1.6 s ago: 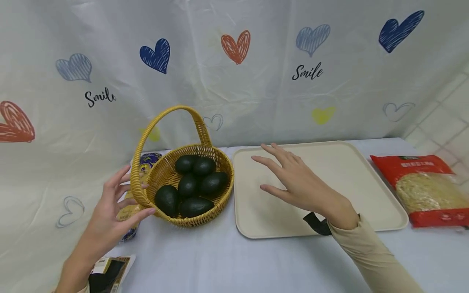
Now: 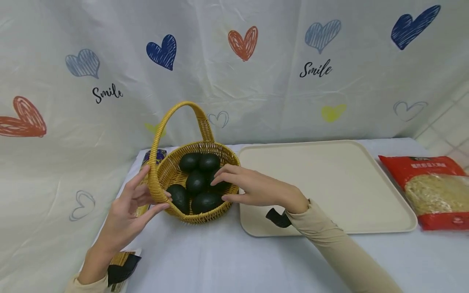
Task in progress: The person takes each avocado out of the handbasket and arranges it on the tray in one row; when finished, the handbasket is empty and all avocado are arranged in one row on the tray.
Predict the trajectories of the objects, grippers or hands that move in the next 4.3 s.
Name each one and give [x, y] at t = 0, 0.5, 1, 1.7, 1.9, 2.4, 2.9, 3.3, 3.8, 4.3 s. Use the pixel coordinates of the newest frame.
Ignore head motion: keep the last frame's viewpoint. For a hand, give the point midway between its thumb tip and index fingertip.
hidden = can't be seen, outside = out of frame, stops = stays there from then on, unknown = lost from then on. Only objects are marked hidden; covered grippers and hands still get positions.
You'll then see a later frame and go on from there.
dark green avocado: [207, 203] [207, 203] [204, 202] [199, 202] [198, 201] [205, 191] [247, 190] [265, 192] [264, 197] [259, 190]
right hand: [224, 195] [208, 200] [205, 207] [199, 208] [199, 208] [202, 196] [245, 193] [264, 195] [264, 201] [262, 188]

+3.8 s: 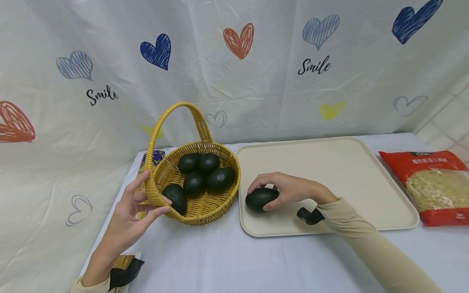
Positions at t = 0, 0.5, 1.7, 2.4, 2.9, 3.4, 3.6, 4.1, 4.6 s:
dark green avocado: [262, 199] [258, 191] [258, 187] [252, 187] [252, 185] [249, 182] [250, 182] [256, 178] [255, 178]
right hand: [263, 202] [261, 189] [262, 188] [252, 190] [254, 185] [252, 180] [253, 178] [262, 173] [258, 176]

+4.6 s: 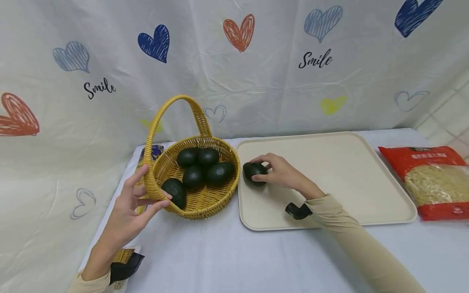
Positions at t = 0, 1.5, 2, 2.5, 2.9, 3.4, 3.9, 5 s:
dark green avocado: [221, 173] [221, 173] [216, 175] [214, 179] [213, 186] [214, 186] [213, 186] [214, 173]
right hand: [258, 171] [229, 167] [215, 174] [212, 183] [211, 188] [214, 186] [213, 185] [213, 175]

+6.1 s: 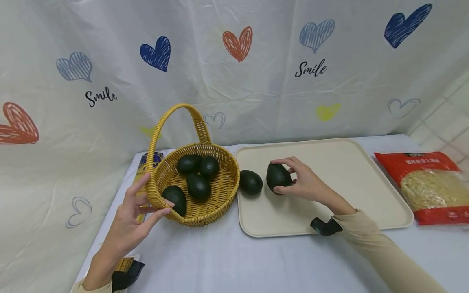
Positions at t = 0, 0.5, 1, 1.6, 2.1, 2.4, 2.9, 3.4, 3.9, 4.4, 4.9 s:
right hand: [280, 177] [276, 176] [277, 180] [275, 181] [274, 178] [274, 178] [275, 178] [277, 178] [277, 176] [278, 170] [237, 170]

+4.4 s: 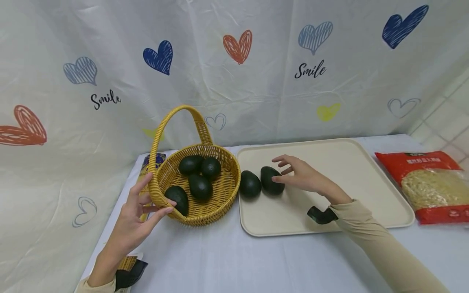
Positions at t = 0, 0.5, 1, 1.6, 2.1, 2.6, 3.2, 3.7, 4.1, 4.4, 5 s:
dark green avocado: [201, 187] [201, 187] [200, 186] [196, 189] [197, 190] [202, 200] [203, 200] [205, 198] [202, 198] [202, 192] [252, 173]
right hand: [278, 170] [237, 170] [203, 187] [198, 193] [200, 195] [205, 202] [201, 201] [202, 201] [201, 202] [201, 195] [249, 177]

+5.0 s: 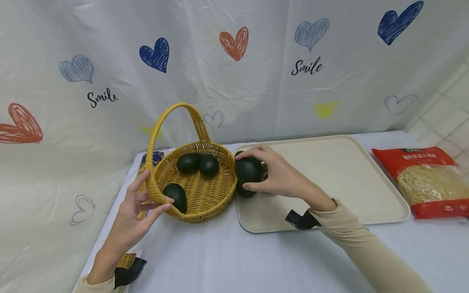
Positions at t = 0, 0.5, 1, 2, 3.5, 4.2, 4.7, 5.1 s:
dark green avocado: [249, 170] [301, 167] [300, 174] [298, 176] [292, 177] stops
right hand: [246, 174] [299, 170] [299, 176] [299, 175] [297, 172] [238, 177] [190, 194] [179, 196]

